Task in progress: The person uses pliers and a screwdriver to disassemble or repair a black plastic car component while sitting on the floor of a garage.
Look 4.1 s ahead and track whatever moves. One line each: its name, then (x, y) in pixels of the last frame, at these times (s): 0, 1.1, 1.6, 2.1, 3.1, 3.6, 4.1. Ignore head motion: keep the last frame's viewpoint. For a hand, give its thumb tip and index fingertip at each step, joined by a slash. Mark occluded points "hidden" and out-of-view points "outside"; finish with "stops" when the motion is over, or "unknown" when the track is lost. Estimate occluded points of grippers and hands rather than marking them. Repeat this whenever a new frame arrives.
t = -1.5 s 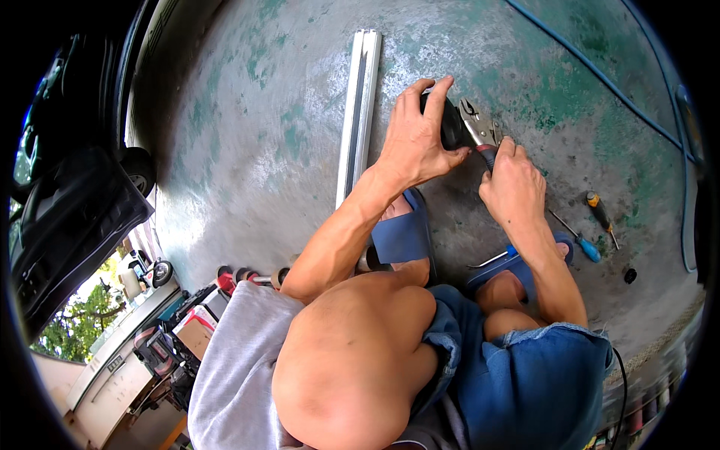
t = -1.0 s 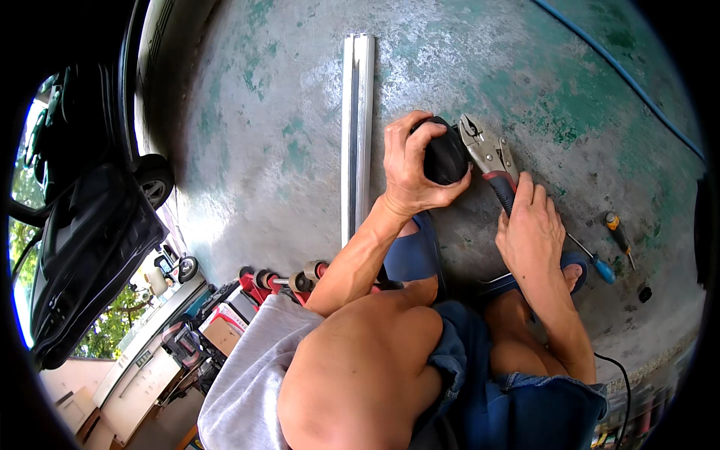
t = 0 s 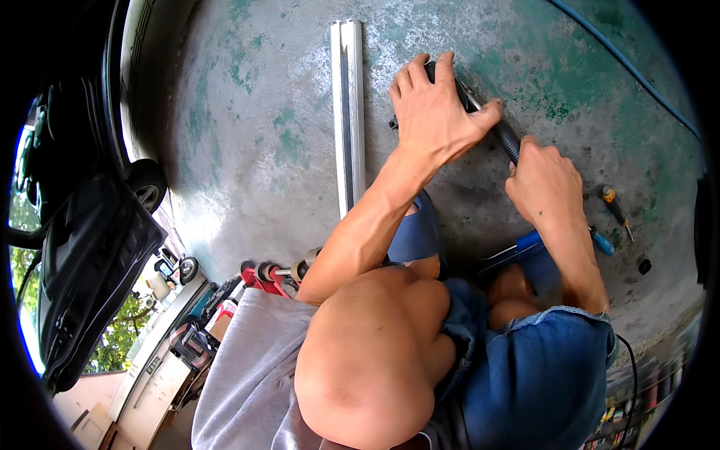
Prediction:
black plastic car component: (444, 88) (435, 88) (435, 87) (438, 82) (460, 96) (464, 102) (466, 104)
locking pliers with red and black grip: (503, 133) (476, 141) (478, 142) (482, 132) (502, 142) (500, 162) (499, 164)
left hand: (484, 105)/(444, 54) (448, 97)/(427, 62) (448, 94)/(429, 63) (452, 93)/(430, 51) (474, 95)/(457, 76) (474, 101)/(466, 84) (476, 107)/(467, 87)
right hand: (520, 168)/(532, 157) (501, 190)/(508, 174) (506, 188)/(509, 171) (506, 182)/(512, 166) (528, 205)/(534, 189) (519, 220)/(527, 203) (517, 218)/(522, 199)

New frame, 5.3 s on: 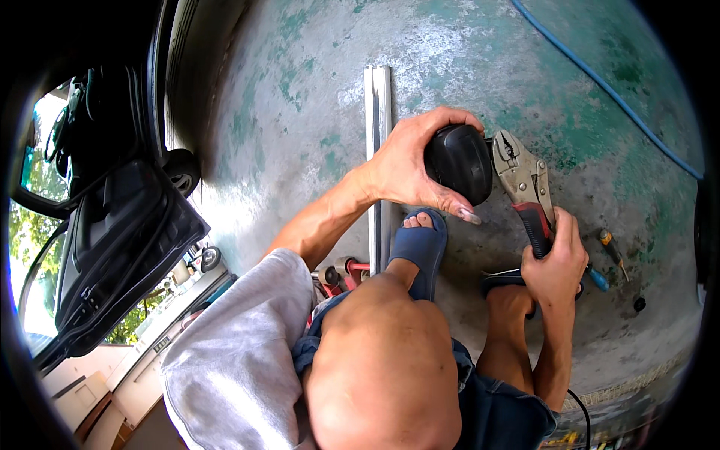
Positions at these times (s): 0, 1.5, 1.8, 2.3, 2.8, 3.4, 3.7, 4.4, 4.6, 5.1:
black plastic car component: (459, 164) (478, 140) (454, 168) (445, 200) (459, 204) (444, 192) (439, 192) (440, 172) (449, 159) (443, 153)
locking pliers with red and black grip: (530, 199) (536, 173) (528, 184) (524, 200) (533, 209) (518, 210) (504, 218) (495, 220) (487, 232) (476, 220)
left hand: (462, 221)/(475, 125) (488, 125)/(479, 113) (458, 146)/(452, 131) (472, 222)/(424, 161) (484, 209)/(436, 177) (472, 204)/(411, 161) (468, 206)/(411, 160) (468, 186)/(419, 137) (473, 180)/(434, 124) (468, 164)/(413, 123)
right hand: (539, 243)/(553, 207) (538, 219)/(548, 211) (534, 227)/(545, 213) (531, 238)/(542, 221) (537, 253)/(548, 230) (519, 258)/(531, 235) (505, 268)/(520, 247) (479, 273)/(497, 241) (467, 290)/(471, 245) (468, 253)/(458, 238)

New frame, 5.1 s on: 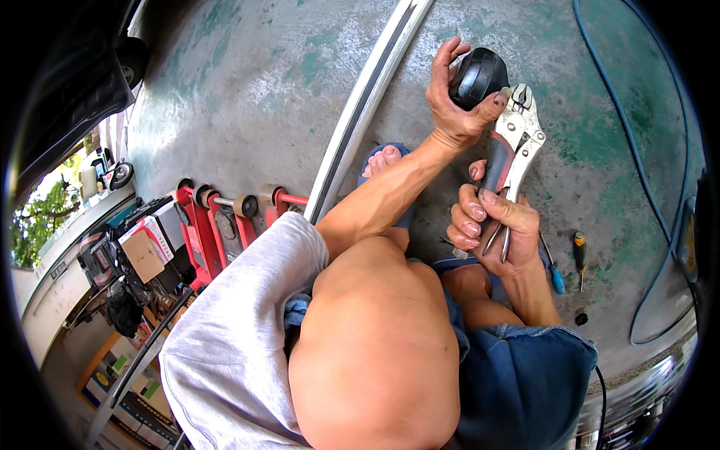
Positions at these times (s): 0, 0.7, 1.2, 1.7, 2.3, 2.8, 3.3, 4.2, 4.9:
black plastic car component: (478, 79) (483, 65) (488, 59) (487, 64) (481, 54) (478, 62) (480, 71) (457, 67) (457, 70)
locking pliers with red and black grip: (511, 151) (513, 141) (520, 137) (514, 143) (513, 168) (513, 173) (513, 165) (490, 148) (459, 137)
left hand: (504, 99)/(455, 39) (503, 73)/(486, 46) (500, 61)/(486, 38) (493, 60)/(495, 45) (497, 70)/(487, 30) (493, 77)/(476, 29) (486, 69)/(485, 42) (474, 71)/(455, 46) (472, 71)/(457, 49)
right hand: (492, 186)/(476, 169) (499, 167)/(482, 160) (500, 171)/(483, 169) (499, 197)/(480, 191) (506, 221)/(471, 214) (524, 215)/(468, 221) (511, 204)/(474, 214) (479, 228)/(484, 199) (484, 224)/(489, 210)

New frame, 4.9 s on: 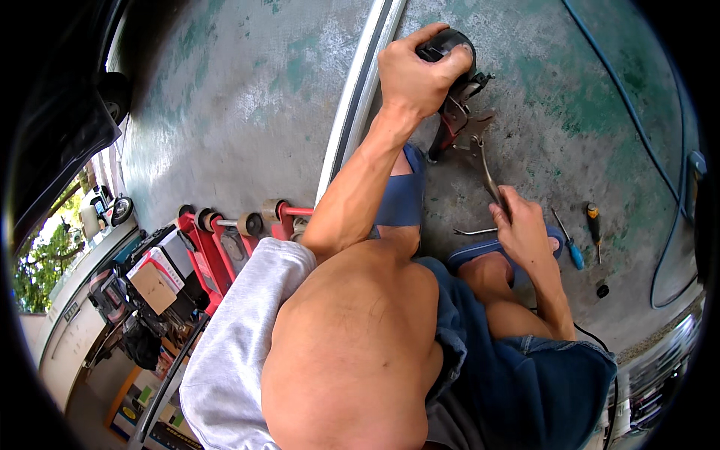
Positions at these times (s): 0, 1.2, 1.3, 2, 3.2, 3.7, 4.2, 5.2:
black plastic car component: (450, 54) (460, 85) (459, 86) (467, 89) (471, 82) (474, 102) (474, 112) (473, 128)
locking pliers with red and black grip: (460, 124) (500, 163) (500, 164) (628, 159) (544, 166) (524, 158) (513, 152) (497, 165)
left hand: (467, 53)/(446, 32) (438, 20)/(465, 50) (436, 20)/(467, 50) (440, 29)/(486, 59) (491, 124)/(475, 30) (482, 128)/(487, 53) (472, 128)/(488, 80) (468, 148)/(506, 118)
right hand: (498, 210)/(501, 195) (504, 202)/(520, 148) (505, 202)/(522, 148) (654, 241)/(604, 135) (534, 217)/(550, 136) (520, 212)/(550, 134) (501, 209)/(538, 137) (492, 194)/(498, 166)

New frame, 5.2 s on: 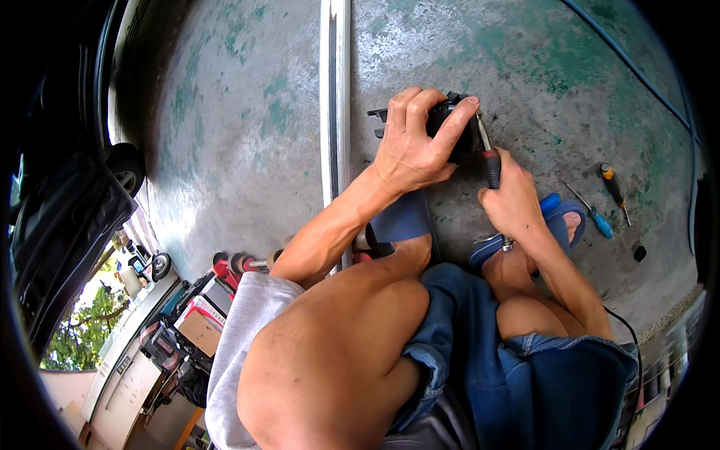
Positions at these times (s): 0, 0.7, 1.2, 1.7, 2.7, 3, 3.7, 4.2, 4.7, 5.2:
black plastic car component: (447, 126) (442, 127) (444, 134) (434, 103) (437, 69) (393, 84) (318, 164) (324, 144) (379, 84) (430, 103)
locking pliers with red and black grip: (489, 154) (485, 149) (489, 150) (492, 124) (497, 103) (469, 104) (410, 137) (420, 132) (451, 96) (498, 118)
left hand: (451, 147)/(474, 105) (449, 152)/(453, 93) (457, 154)/(452, 104) (458, 145)/(440, 86) (516, 211)/(531, 172) (508, 205)/(526, 168) (509, 220)/(526, 188) (512, 222)/(527, 190) (516, 217)/(529, 184) (434, 157)/(386, 111)
right hand: (490, 186)/(492, 155) (492, 179)/(495, 151) (497, 176)/(504, 138) (496, 150)/(497, 113) (492, 131)/(505, 89) (469, 139)/(491, 85) (456, 166)/(442, 86) (454, 154)/(448, 80) (460, 137)/(476, 79) (509, 156)/(520, 104)

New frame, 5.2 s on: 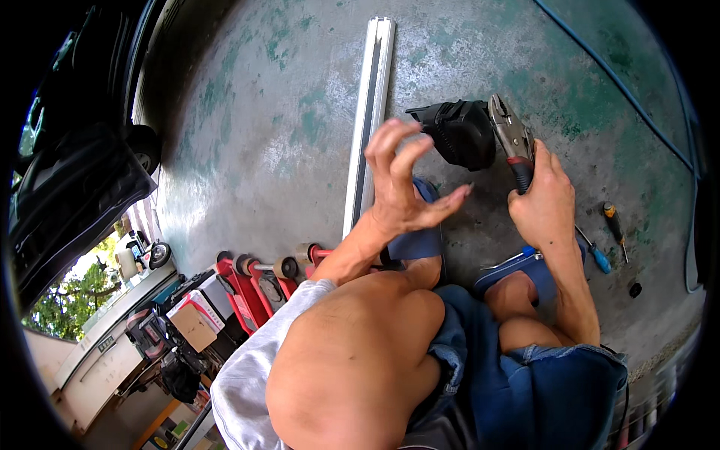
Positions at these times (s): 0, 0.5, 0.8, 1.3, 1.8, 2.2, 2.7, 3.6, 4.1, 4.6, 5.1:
black plastic car component: (459, 133) (449, 147) (442, 145) (439, 147) (443, 143) (450, 140) (448, 139) (461, 136) (487, 104) (478, 91) (460, 94)
locking pliers with red and black grip: (518, 153) (508, 158) (508, 156) (508, 161) (509, 161) (513, 159) (514, 156) (512, 155) (534, 143) (523, 134) (507, 133)
left hand: (459, 183)/(427, 135) (464, 168)/(434, 110) (460, 171)/(415, 103) (457, 176)/(415, 101) (461, 176)/(417, 96) (468, 175)/(429, 93) (465, 173)/(423, 91) (476, 170)/(450, 95) (484, 185)/(456, 122) (532, 237)/(540, 201) (521, 217)/(521, 197)
right hand: (524, 189)/(538, 143) (520, 198)/(533, 139) (523, 197)/(534, 132) (518, 198)/(532, 134) (520, 194)/(532, 130) (520, 190)/(533, 132) (516, 189)/(536, 129) (513, 184)/(530, 137) (524, 169)/(535, 139) (508, 161)/(521, 139) (496, 152)/(508, 130)

